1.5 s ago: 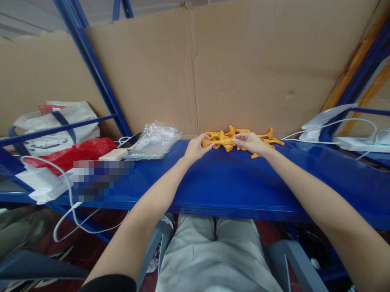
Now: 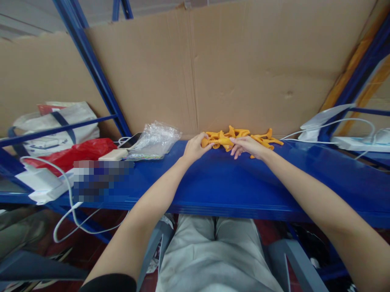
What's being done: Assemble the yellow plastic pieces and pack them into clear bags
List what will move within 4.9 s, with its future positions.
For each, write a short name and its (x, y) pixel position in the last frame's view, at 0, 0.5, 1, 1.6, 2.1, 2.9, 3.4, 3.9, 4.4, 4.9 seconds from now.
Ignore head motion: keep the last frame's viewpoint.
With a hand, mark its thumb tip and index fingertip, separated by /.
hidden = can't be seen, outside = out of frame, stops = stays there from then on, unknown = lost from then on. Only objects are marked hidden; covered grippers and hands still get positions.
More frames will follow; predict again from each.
clear plastic bag with printed header: hidden hidden hidden hidden hidden hidden hidden hidden (154, 141) (183, 118)
yellow plastic horn-shaped piece: (218, 141) (219, 140) (220, 140) (220, 139) (220, 140) (210, 143) (209, 144) (204, 144) stops
left hand: (212, 144)/(208, 140) (212, 144)/(208, 140) (213, 143)/(208, 139) (214, 143)/(209, 138) (213, 143)/(209, 138) (209, 146)/(210, 144) (209, 148)/(211, 145) (180, 145)/(180, 141) (177, 150)/(173, 144) (185, 137)/(191, 128)
right hand: (227, 138)/(228, 147) (227, 142)/(226, 138) (226, 132)/(231, 143) (231, 131)/(230, 140) (229, 134)/(230, 139) (254, 137)/(257, 132) (256, 139)/(255, 134) (256, 138)/(252, 133) (249, 141)/(245, 141) (247, 139)/(242, 136)

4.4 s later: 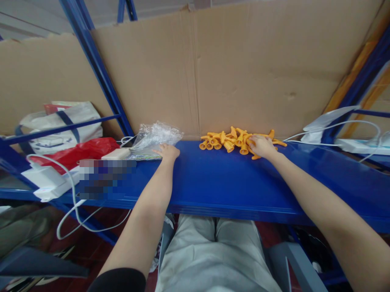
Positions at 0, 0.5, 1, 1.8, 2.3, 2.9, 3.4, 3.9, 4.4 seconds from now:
clear plastic bag with printed header: (156, 141) (185, 119) (217, 135) (215, 137) (208, 143) (205, 144) (209, 144) (216, 144) (216, 144)
left hand: (178, 150)/(175, 144) (187, 137)/(193, 128) (218, 145)/(227, 142) (211, 143)/(221, 141) (216, 151)/(213, 142) (210, 156)/(204, 143) (213, 156)/(205, 142) (220, 156)/(212, 142) (222, 155)/(213, 140)
right hand: (251, 143)/(247, 143) (249, 140)/(244, 137) (233, 141)/(227, 130) (236, 140)/(231, 142) (223, 154)/(216, 152) (234, 148)/(232, 143) (239, 146)/(236, 143) (242, 144)/(241, 142) (242, 146)/(242, 142)

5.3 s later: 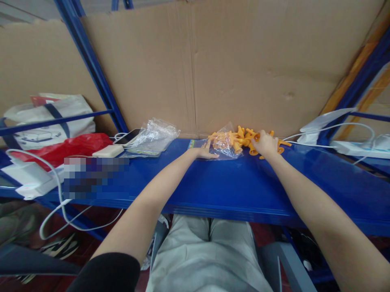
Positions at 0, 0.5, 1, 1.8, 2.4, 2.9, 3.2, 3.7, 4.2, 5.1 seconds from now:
clear plastic bag with printed header: (203, 149) (198, 152) (195, 154) (194, 154) (202, 151) (200, 152) (206, 152) (204, 153) stops
yellow plastic horn-shaped piece: (255, 138) (245, 127) (228, 146) (225, 149) (211, 154) (204, 158) (197, 155) (189, 157) (192, 159) (192, 161)
right hand: (253, 138)/(256, 136) (251, 131)/(251, 125) (234, 143)/(234, 140) (232, 144)/(231, 141) (220, 157)/(217, 151) (215, 162)/(214, 160) (210, 159)/(208, 157) (204, 161)/(201, 157) (205, 160)/(200, 158) (244, 145)/(245, 140)

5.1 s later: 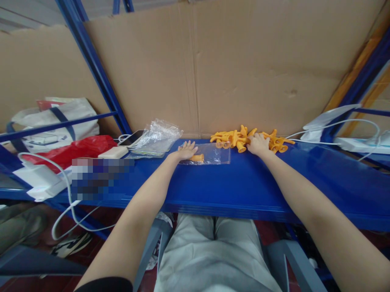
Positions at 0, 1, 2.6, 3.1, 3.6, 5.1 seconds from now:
yellow plastic horn-shaped piece: (251, 136) (235, 133) (205, 152) (205, 152) (206, 151) (197, 149)
left hand: (197, 147)/(195, 142) (197, 147)/(194, 142) (200, 140)/(203, 142) (202, 139)/(206, 141) (205, 143)/(211, 148) (197, 143)/(199, 146)
right hand: (246, 143)/(247, 139) (239, 134)/(240, 132) (211, 156)/(212, 153) (212, 156)/(213, 151) (213, 157)/(210, 152) (222, 142)/(220, 145)

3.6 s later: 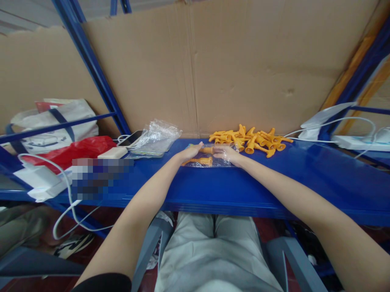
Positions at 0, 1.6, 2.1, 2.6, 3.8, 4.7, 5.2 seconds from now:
clear plastic bag with printed header: (207, 157) (202, 154) (199, 153) (199, 154) (198, 155) stops
yellow plastic horn-shaped piece: (204, 150) (196, 148) stops
yellow plastic horn-shaped piece: hidden hidden (252, 144) (251, 145) (218, 150) (211, 148) (208, 150)
left hand: (204, 142)/(210, 148) (196, 143)/(198, 145) (193, 143)/(195, 145) (193, 143)/(194, 146) (192, 142)/(191, 144) unknown
right hand: (212, 156)/(209, 151) (220, 141)/(219, 144) (256, 141)/(250, 140) (255, 141)/(250, 141) (224, 149)/(225, 151) (218, 153)/(214, 150) (217, 154)/(208, 151)

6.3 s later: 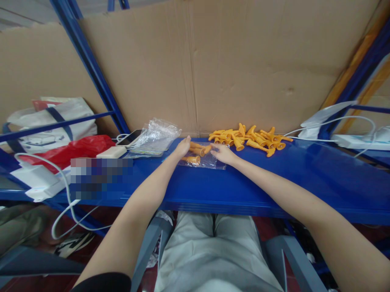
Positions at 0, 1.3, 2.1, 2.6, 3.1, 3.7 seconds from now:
yellow plastic horn-shaped piece: hidden hidden hidden (239, 138) (249, 123) (223, 153)
left hand: (188, 135)/(190, 138) (191, 144)/(193, 146) (195, 144)/(197, 148) (195, 145)/(196, 150) (196, 144)/(197, 150) (200, 148)/(200, 151)
right hand: (211, 150)/(205, 145) (201, 154)/(197, 152) unknown

